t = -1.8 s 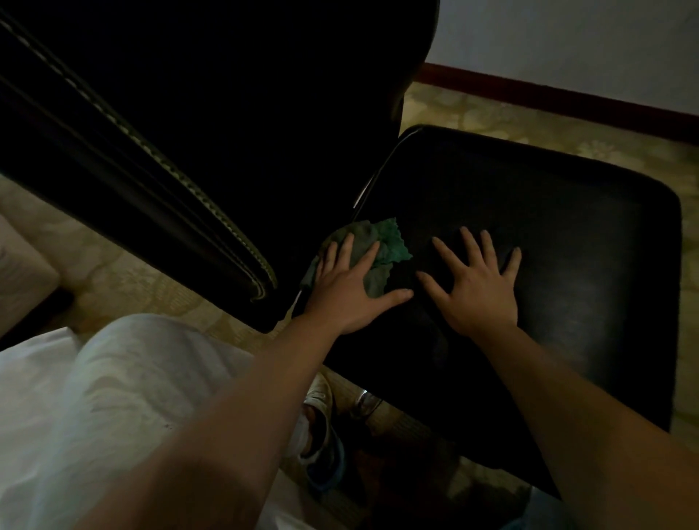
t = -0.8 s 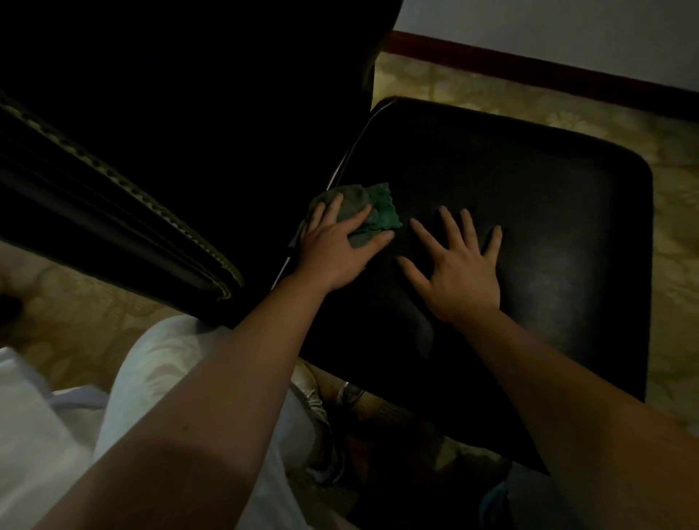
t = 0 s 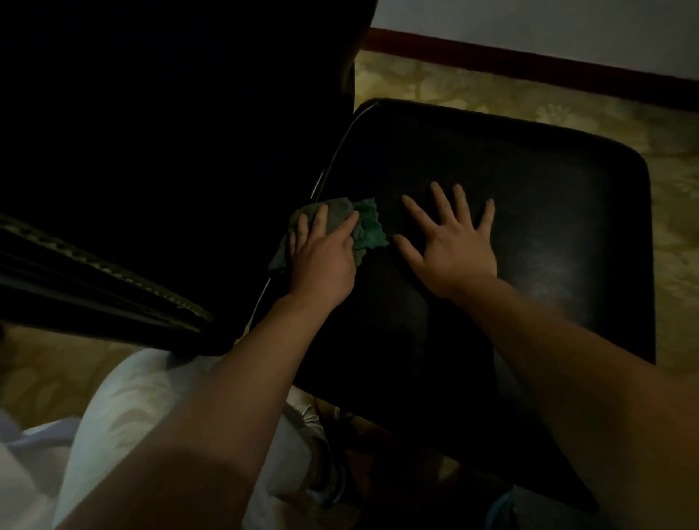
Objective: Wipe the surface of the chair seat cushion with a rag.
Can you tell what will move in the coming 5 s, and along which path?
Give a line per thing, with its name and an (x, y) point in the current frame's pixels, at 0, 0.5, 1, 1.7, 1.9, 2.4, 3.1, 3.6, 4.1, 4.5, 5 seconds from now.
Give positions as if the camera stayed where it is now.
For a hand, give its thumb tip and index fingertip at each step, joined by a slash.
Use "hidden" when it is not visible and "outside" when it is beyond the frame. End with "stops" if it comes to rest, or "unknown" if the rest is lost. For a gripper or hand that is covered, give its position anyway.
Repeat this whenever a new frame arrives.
green rag: (331, 232) (341, 210) (332, 241) (342, 211) (335, 226) (337, 208) (343, 201) (348, 188) (346, 192) (350, 181) (355, 171)
left hand: (343, 235)/(349, 205) (349, 210)/(350, 193) (345, 243)/(339, 220) (345, 210)/(343, 195) (345, 226)/(339, 212) (354, 209)/(354, 181) (355, 206)/(355, 182) (364, 187)/(363, 167) (358, 196)/(356, 176) (361, 182)/(361, 165) (363, 175)/(364, 158)
right hand: (397, 234)/(407, 194) (396, 233)/(406, 193) (396, 234)/(406, 194) (394, 230)/(403, 191) (400, 199)/(403, 171) (396, 205)/(403, 173) (397, 208)/(403, 174) (395, 208)/(404, 173) (393, 210)/(398, 166) (405, 198)/(409, 154) (405, 199)/(410, 155)

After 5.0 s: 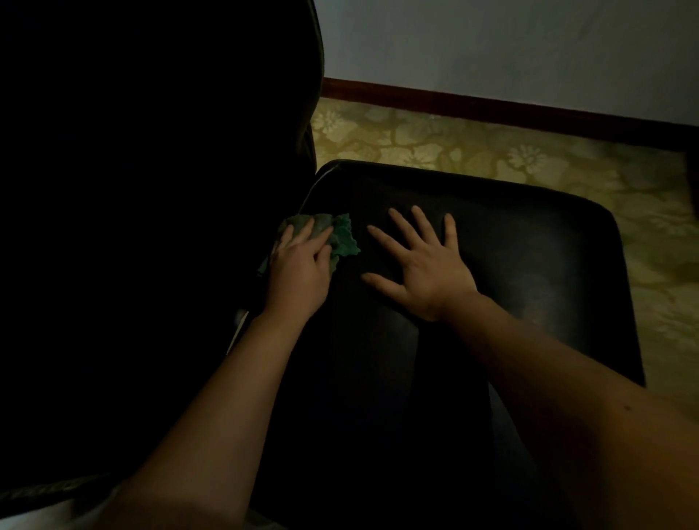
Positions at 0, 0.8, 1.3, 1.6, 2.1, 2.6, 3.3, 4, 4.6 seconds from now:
green rag: (315, 239) (322, 221) (314, 264) (321, 276) (320, 265) (323, 248) (326, 225) (333, 207) (328, 218)
left hand: (323, 244)/(325, 225) (330, 222)/(334, 207) (331, 275)/(338, 257) (340, 275)/(345, 259) (337, 259)/(321, 229) (338, 236)/(327, 211) (335, 224)/(325, 197) (330, 208)/(321, 184) (319, 219)/(316, 199)
right hand: (366, 272)/(372, 222) (367, 267)/(374, 219) (375, 262)/(373, 220) (384, 253)/(374, 219) stops

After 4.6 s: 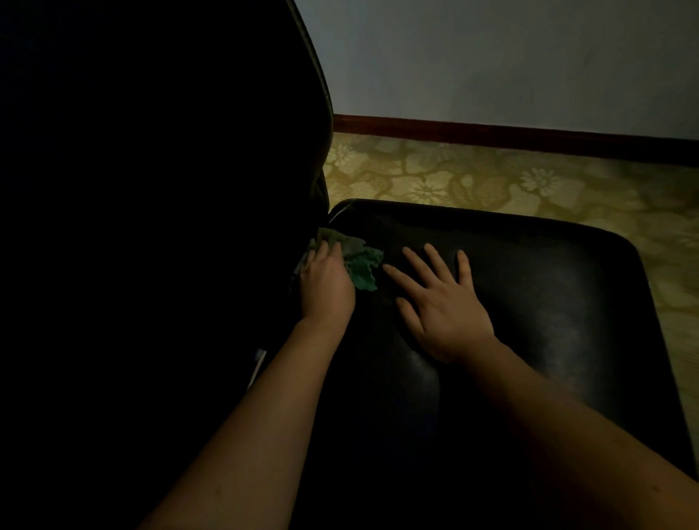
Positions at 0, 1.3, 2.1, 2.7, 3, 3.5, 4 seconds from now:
green rag: (342, 258) (362, 219) (366, 213) (351, 263) (342, 351) (399, 445) (394, 439)
left hand: (333, 260)/(329, 240) (358, 209)/(358, 205) (367, 204)/(367, 196) (359, 261)/(361, 250) (366, 350)/(366, 339) (358, 505)/(374, 469) outside/(323, 506)
right hand: (396, 295)/(386, 263) (394, 297)/(387, 262) (395, 299)/(388, 264) (399, 303)/(399, 276) (410, 363)/(397, 324) (413, 511)/(411, 460) (352, 490)/(362, 429)

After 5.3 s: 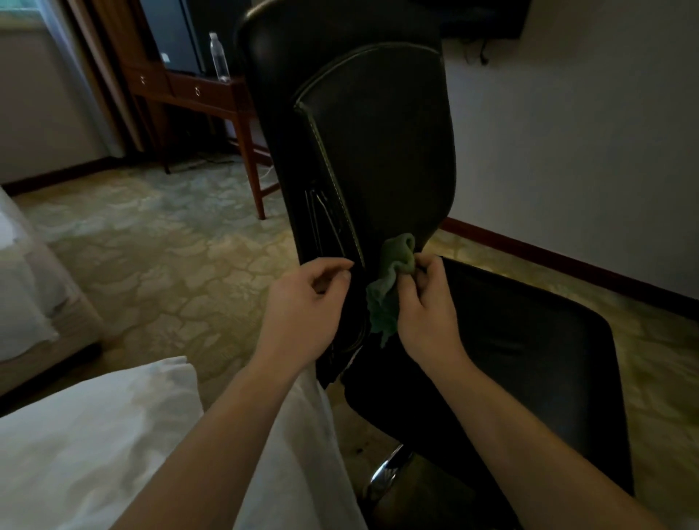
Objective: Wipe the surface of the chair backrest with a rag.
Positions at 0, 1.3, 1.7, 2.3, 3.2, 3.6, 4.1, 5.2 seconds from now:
green rag: (391, 286) (337, 140) (330, 118) (333, 138) (344, 170) (330, 131) (340, 169) (335, 153)
left hand: (343, 267)/(354, 258) (284, 150)/(269, 108) (283, 151)/(261, 104) (286, 155)/(266, 113) (296, 205)/(270, 145) (298, 203)/(270, 138) (300, 220)/(273, 160) (301, 223)/(271, 158)
right hand: (404, 271)/(403, 260) (339, 150)/(330, 110) (327, 131)/(321, 106) (331, 140)/(318, 103) (344, 188)/(325, 149) (330, 144)/(315, 103) (344, 174)/(323, 150) (344, 163)/(334, 128)

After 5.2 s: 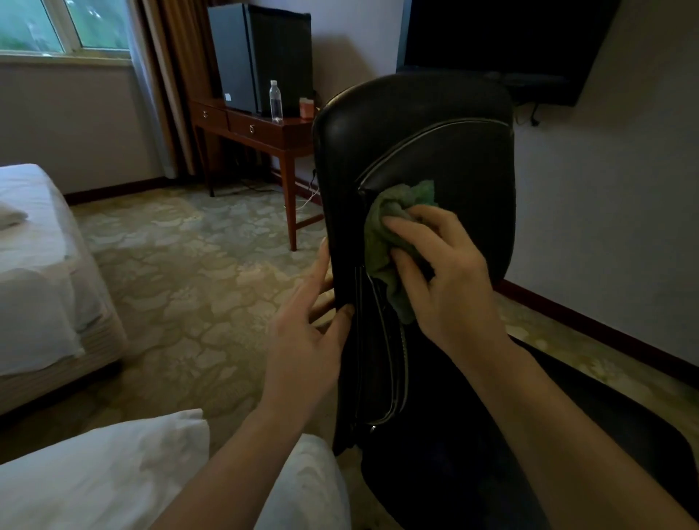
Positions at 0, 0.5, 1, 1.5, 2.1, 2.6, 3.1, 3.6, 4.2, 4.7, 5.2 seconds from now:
green rag: (394, 238) (406, 265) (411, 294) (397, 259) (390, 236) (420, 249) (412, 276) (411, 284) (399, 263) (423, 294) (418, 321)
right hand: (403, 249)/(396, 213) (419, 276)/(407, 245) (414, 309)/(400, 279) (399, 272)/(388, 243) (391, 253)/(382, 222) (428, 256)/(420, 219) (418, 287)/(401, 257) (410, 293)/(406, 270) (392, 282)/(389, 247) (427, 297)/(415, 269) (417, 322)/(403, 305)

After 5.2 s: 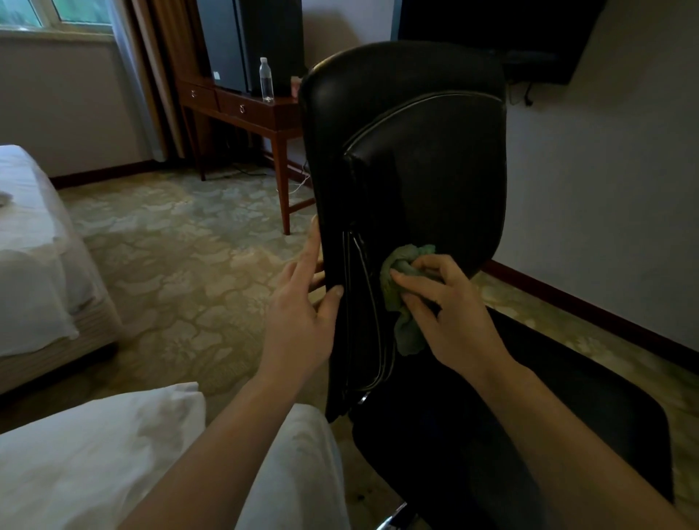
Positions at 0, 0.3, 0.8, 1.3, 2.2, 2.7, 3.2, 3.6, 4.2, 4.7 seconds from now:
green rag: (406, 290) (399, 245) (406, 290) (398, 286) (401, 295) (386, 274) (391, 257) (403, 293) (397, 284) (400, 268)
left hand: (340, 282)/(316, 213) (336, 285)/(316, 219) (337, 284)/(317, 219) (334, 286)/(315, 220) (336, 285)/(317, 223) (334, 286)/(315, 227) (334, 286)/(316, 228) (336, 285)/(315, 228) stops
right hand: (405, 290)/(392, 274) (404, 249)/(394, 219) (405, 297)/(393, 274) (397, 288)/(387, 268) (402, 298)/(397, 272) (387, 283)/(385, 241) (400, 271)/(392, 235) (402, 313)/(390, 289) (396, 301)/(386, 281) (406, 277)/(397, 251)

